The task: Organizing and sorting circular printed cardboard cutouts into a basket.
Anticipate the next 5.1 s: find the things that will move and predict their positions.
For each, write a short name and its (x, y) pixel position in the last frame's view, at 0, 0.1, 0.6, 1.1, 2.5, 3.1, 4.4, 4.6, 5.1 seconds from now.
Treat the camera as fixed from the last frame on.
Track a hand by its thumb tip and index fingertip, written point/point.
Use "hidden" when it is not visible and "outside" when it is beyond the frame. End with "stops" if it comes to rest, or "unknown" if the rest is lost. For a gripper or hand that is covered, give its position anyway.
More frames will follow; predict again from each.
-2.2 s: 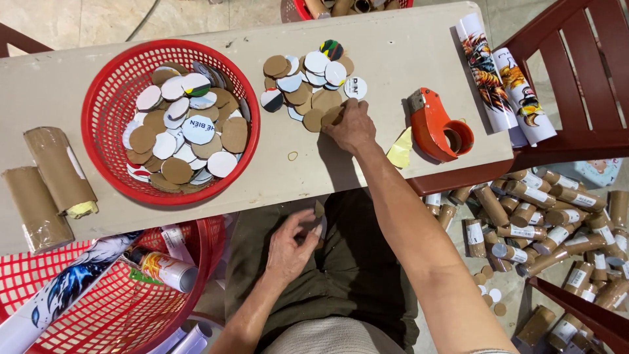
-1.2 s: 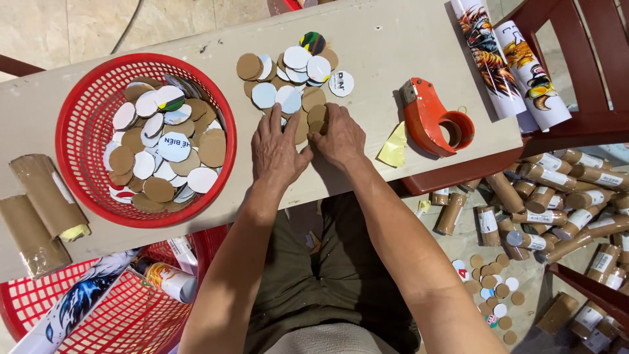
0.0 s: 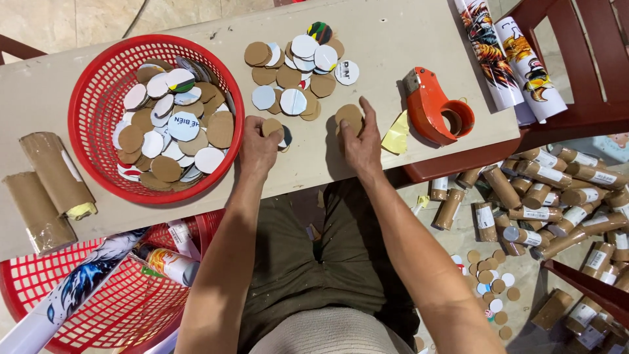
bunch of round cardboard cutouts: (348, 121) (342, 128) (312, 172) (303, 184) (303, 202) (297, 197) (268, 218) (267, 218) (232, 219)
left hand: (281, 132)/(268, 126) (286, 136)/(276, 130) (320, 180)/(310, 157) (283, 181)/(308, 173) (287, 176)/(303, 171) (306, 197)/(298, 171) (268, 217)/(275, 192) (264, 215)/(272, 203) (223, 216)/(240, 201)
right hand: (344, 123)/(359, 102) (340, 129)/(353, 107) (327, 158)/(317, 151) (304, 178)/(307, 165) (296, 211)/(301, 184) (298, 213)/(307, 196) (278, 249)/(281, 193) (280, 233)/(283, 200) (257, 159)/(258, 167)

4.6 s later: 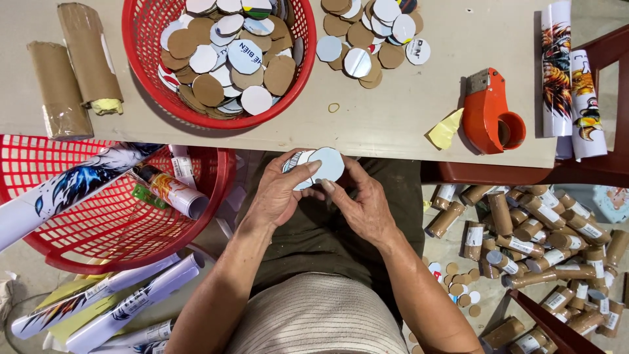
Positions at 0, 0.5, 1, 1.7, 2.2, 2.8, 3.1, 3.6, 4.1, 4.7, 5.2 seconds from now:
small red plastic basket: (219, 39) (219, 39) (219, 39) (219, 39) (222, 35) (245, 56) stops
bunch of round cardboard cutouts: (313, 167) (281, 156) (264, 151) (256, 143) (246, 143) (261, 144) (288, 150) (276, 143) (270, 148) (264, 149) (282, 130)
left hand: (314, 163)/(321, 154) (276, 151)/(292, 141) (271, 135)/(277, 130) (251, 117)/(265, 120) (249, 128)/(260, 123) (263, 138)/(275, 131) (292, 138)/(303, 137) (278, 131)/(289, 128) (266, 130)/(284, 127) (262, 128)/(279, 126) (248, 109)/(269, 113)
right hand: (324, 185)/(331, 154) (325, 103)/(320, 113) (291, 132)/(294, 142) (280, 107)/(283, 116) (288, 81)/(302, 79) (333, 111)/(363, 91) (320, 133)/(322, 137) (301, 129)/(297, 122) (312, 112)/(315, 102) (305, 120)/(306, 105) (291, 122)/(292, 124)

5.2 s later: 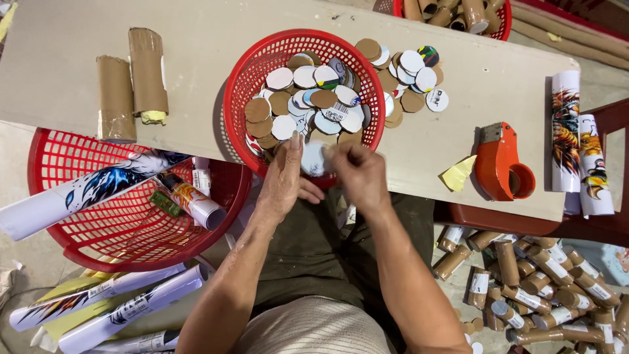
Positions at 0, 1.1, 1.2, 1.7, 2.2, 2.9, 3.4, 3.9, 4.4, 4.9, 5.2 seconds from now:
bunch of round cardboard cutouts: (418, 71) (409, 67) (413, 72) (437, 100) (459, 110) (484, 138) (404, 126) (302, 103) (295, 106) (309, 130) (313, 138)
left hand: (289, 138)/(301, 141) (247, 178)/(283, 191) (252, 183)/(290, 195) (306, 207)/(320, 216) (424, 130)/(399, 102) (403, 122)/(403, 107) (364, 103)/(390, 97) (291, 78)/(318, 74) (295, 85)/(306, 80) (318, 106)/(327, 104) (325, 118)/(332, 116)
right hand: (324, 153)/(323, 154) (389, 93)/(403, 67) (399, 100)/(410, 72) (423, 106)/(430, 97) (442, 128)/(437, 133) (452, 140)/(448, 133) (373, 134)/(385, 103) (317, 98)/(312, 79) (364, 72)/(332, 65) (342, 104)/(336, 102) (357, 107)/(353, 110)

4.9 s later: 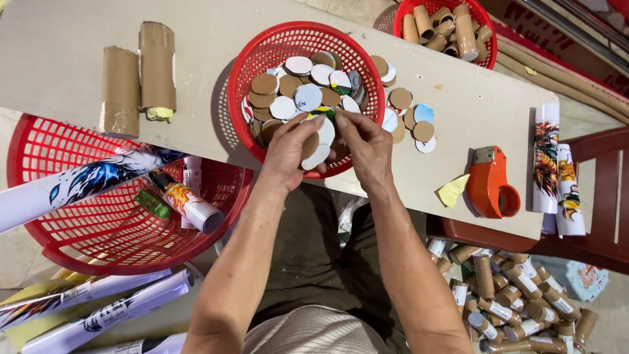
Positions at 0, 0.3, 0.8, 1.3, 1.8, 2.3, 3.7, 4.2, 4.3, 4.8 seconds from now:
left hand: (318, 118)/(327, 116) (325, 130)/(331, 129) (311, 126)/(328, 129) (313, 126)/(322, 133) (293, 114)/(320, 127) (289, 116)/(312, 123) (315, 136)/(316, 141) (313, 138)/(315, 137) (312, 134)/(315, 140) (312, 137)/(317, 144)
right hand: (342, 117)/(335, 115) (356, 122)/(351, 125) (324, 140)/(329, 140) (339, 129)/(340, 134) (349, 115)/(354, 115) (315, 156)/(324, 128) (325, 151)/(326, 141) (325, 142)/(324, 137) (324, 143)/(322, 143) (325, 145)/(326, 139)

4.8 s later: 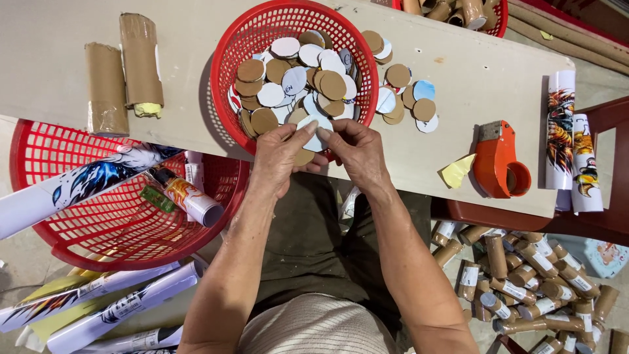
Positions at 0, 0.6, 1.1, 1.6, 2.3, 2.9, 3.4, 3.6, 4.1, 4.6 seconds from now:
bunch of round cardboard cutouts: (310, 139) (302, 122) hidden hidden hidden hidden hidden hidden hidden hidden
bunch of round cardboard cutouts: (424, 108) (424, 108) (430, 114) (439, 108) (421, 108) (422, 106) (418, 140) (364, 180) (356, 211) (335, 211)
left hand: (310, 125)/(317, 131) (302, 108)/(300, 103) (353, 211)/(355, 196) (344, 211)/(347, 209) (349, 213)/(347, 211) (349, 212)/(344, 208) (356, 211)/(352, 195) (337, 175)/(339, 165) (358, 203)/(359, 182) (332, 208)/(339, 190)
right hand: (325, 132)/(326, 126) (373, 144)/(374, 134) (413, 119)/(436, 125) (431, 111)/(456, 90) (410, 114)/(426, 86) (417, 119)/(431, 114) (407, 149)/(417, 153) (356, 196)/(371, 190) (346, 225)/(366, 210) (339, 234)/(354, 203)

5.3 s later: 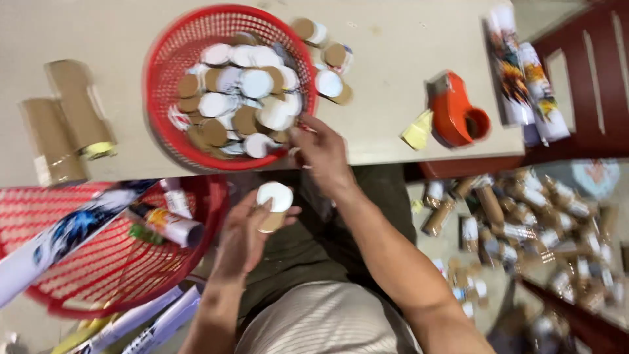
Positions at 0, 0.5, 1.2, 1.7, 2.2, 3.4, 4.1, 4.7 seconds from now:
bunch of round cardboard cutouts: (272, 206) (269, 195) (251, 206) (256, 203) (238, 196) hidden hidden hidden
small stack of round cardboard cutouts: (331, 86) (331, 86) (331, 86) (331, 86) (331, 86) (320, 93) (328, 144) (297, 214)
left hand: (267, 202)/(279, 187) (256, 182)/(269, 183) (241, 184)/(254, 173) (244, 180)/(266, 186) (219, 179)/(231, 156) (277, 198)/(281, 203) (272, 192)/(289, 187) (277, 199)/(307, 201)
right hand: (292, 134)/(292, 122) (285, 177)/(287, 185) (271, 147)/(273, 155) (268, 185)/(269, 179) (260, 183)/(260, 184) (313, 96)/(337, 91) (324, 152)/(324, 129) (294, 216)/(297, 185)

